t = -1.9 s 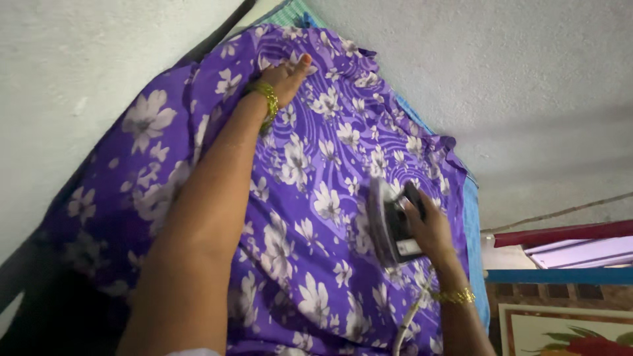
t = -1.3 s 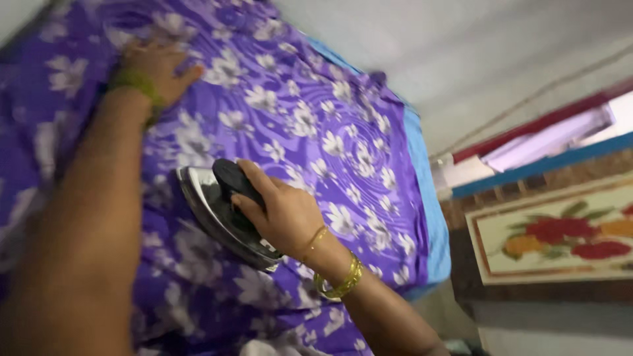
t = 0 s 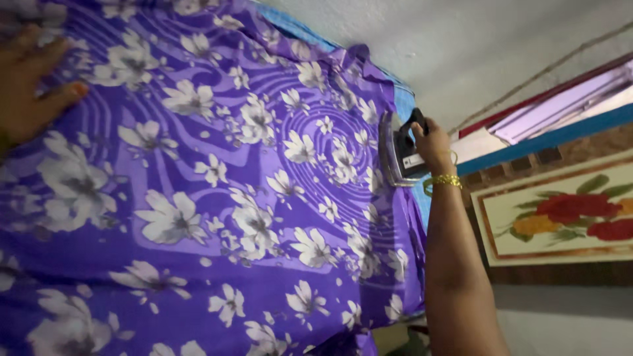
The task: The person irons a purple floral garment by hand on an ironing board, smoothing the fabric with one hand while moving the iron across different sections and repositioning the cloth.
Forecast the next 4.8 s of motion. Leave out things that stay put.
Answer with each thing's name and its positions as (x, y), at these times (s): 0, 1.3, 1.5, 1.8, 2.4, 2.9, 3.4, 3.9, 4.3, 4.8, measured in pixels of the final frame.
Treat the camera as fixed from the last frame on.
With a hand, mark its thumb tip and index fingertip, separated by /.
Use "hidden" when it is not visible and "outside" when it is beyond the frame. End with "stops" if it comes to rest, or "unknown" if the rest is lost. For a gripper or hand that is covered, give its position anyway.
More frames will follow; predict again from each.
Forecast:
steel iron with black handle: (402, 151) (393, 169) (395, 135) (391, 150) (242, 250) (104, 156) (377, 169) (321, 221) (86, 247) (318, 258)
left hand: (85, 89)/(58, 45) (74, 84)/(46, 39) (67, 80)/(46, 39) (86, 80)/(61, 33) (80, 70)/(71, 41) outside/(11, 14) outside/(9, 31) outside/(30, 46) (16, 12)/(41, 50) (0, 41)/(4, 34)
right hand: (413, 126)/(421, 123) (404, 149)/(411, 135) (405, 113)/(414, 103) (400, 130)/(408, 120) (262, 237)/(251, 196) (77, 109)/(100, 69) (383, 136)/(395, 137) (332, 199)/(331, 174) (86, 223)/(79, 158) (332, 241)/(335, 208)

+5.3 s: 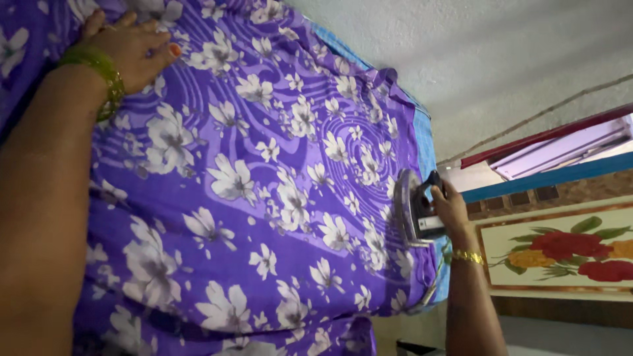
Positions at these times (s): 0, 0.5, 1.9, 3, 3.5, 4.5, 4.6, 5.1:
steel iron with black handle: (417, 209) (397, 190) (328, 160) (241, 103) (125, 64) (226, 57) (236, 43) (267, 39)
left hand: (173, 51)/(166, 32) (178, 50)/(172, 35) (158, 75)/(152, 36) (260, 68)/(254, 51) (156, 31)/outside (254, 46)/(230, 21) (263, 32)/(242, 7) (294, 20)/outside
right hand: (433, 188)/(435, 182) (410, 168)/(411, 161) (335, 130)/(332, 125) (391, 169)/(388, 163) (391, 170)/(386, 166) (390, 171)/(388, 173) stops

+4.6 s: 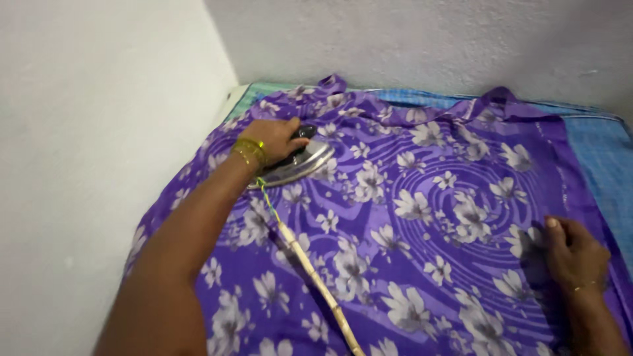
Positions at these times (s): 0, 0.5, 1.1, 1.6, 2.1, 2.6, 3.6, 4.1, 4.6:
steel iron with black handle: (293, 158) (322, 141) (426, 185) (456, 160) (496, 215) (510, 185) (212, 263) (318, 325) (279, 205)
left hand: (307, 142)/(293, 132) (336, 118)/(318, 110) (454, 175)/(439, 158) (480, 147)/(460, 131) (532, 204)/(512, 181) (544, 172)/(530, 151) (217, 225)/(196, 226) (335, 307)/(314, 288) (287, 178)/(270, 174)
right hand: (552, 222)/(555, 224) (550, 224)/(550, 222) (562, 224)/(566, 223) (579, 222)/(582, 225) (632, 235)/(623, 234) outside (599, 234)/(589, 235) (573, 232)/(570, 228) (559, 234)/(554, 233)

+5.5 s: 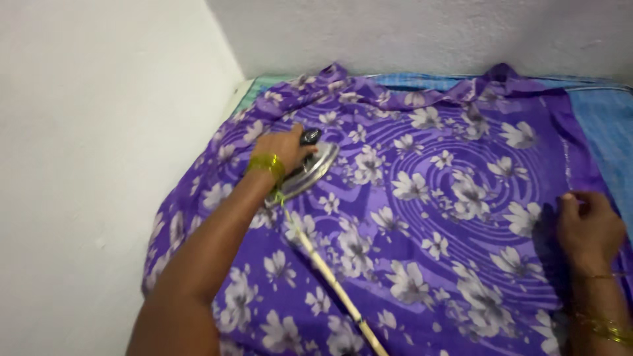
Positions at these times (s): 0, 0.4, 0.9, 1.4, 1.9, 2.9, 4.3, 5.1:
steel iron with black handle: (302, 168) (326, 132) (417, 190) (433, 133) (486, 204) (525, 216) (247, 245) (293, 163)
left hand: (317, 150)/(297, 139) (339, 110)/(318, 100) (435, 185)/(423, 158) (448, 125)/(436, 98) (506, 202)/(497, 170) (567, 205)/(546, 182) (249, 218)/(233, 207) (308, 136)/(291, 126)
right hand: (570, 202)/(577, 203) (571, 198)/(580, 202) (583, 199)/(590, 203) (593, 197)/(600, 202) (629, 202)/(632, 202) outside (615, 217)/(612, 210) (611, 218)/(611, 213)

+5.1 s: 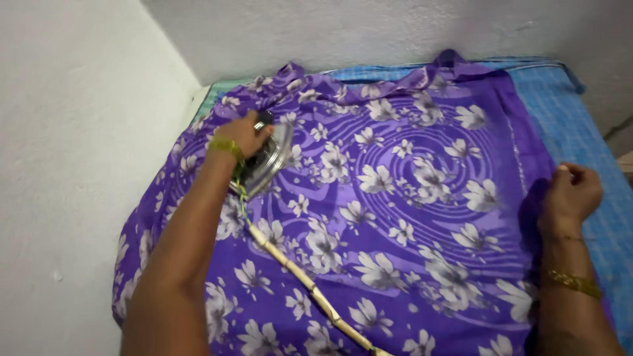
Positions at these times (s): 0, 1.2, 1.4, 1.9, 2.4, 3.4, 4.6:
steel iron with black handle: (261, 158) (396, 127) (339, 139) (200, 211) (265, 279) (390, 229) (483, 248)
left hand: (272, 128)/(254, 120) (411, 99)/(389, 90) (348, 109)/(326, 102) (202, 179)/(177, 174) (275, 249)/(256, 243) (412, 208)/(395, 190) (513, 248)/(501, 218)

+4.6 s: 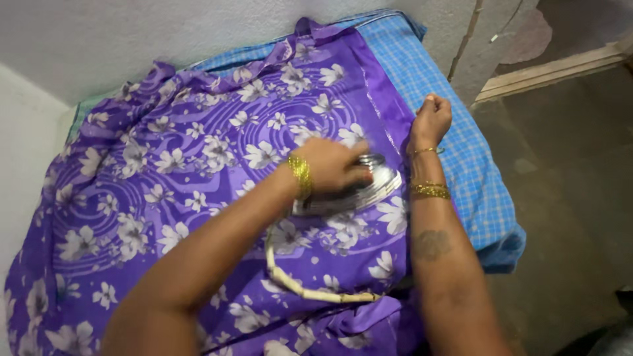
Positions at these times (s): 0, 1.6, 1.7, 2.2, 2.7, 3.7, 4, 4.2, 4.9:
steel iron with black handle: (350, 186) (203, 173) (191, 142) (64, 208) (146, 277) (305, 104) (359, 115) (357, 153) (230, 205)
left hand: (369, 178)/(360, 156) (209, 140)/(191, 133) (188, 107)/(171, 107) (43, 166)/(22, 179) (148, 252)/(132, 243) (318, 67)/(298, 59) (380, 81)/(358, 74) (383, 126)/(363, 113) (230, 173)/(211, 165)
right hand: (430, 96)/(427, 98) (411, 114)/(415, 120) (420, 108)/(413, 117) (412, 113)/(411, 114) (412, 116)/(409, 112) (414, 104)/(418, 102) (422, 98)/(422, 97) (426, 100)/(426, 98) (425, 105)/(424, 102)

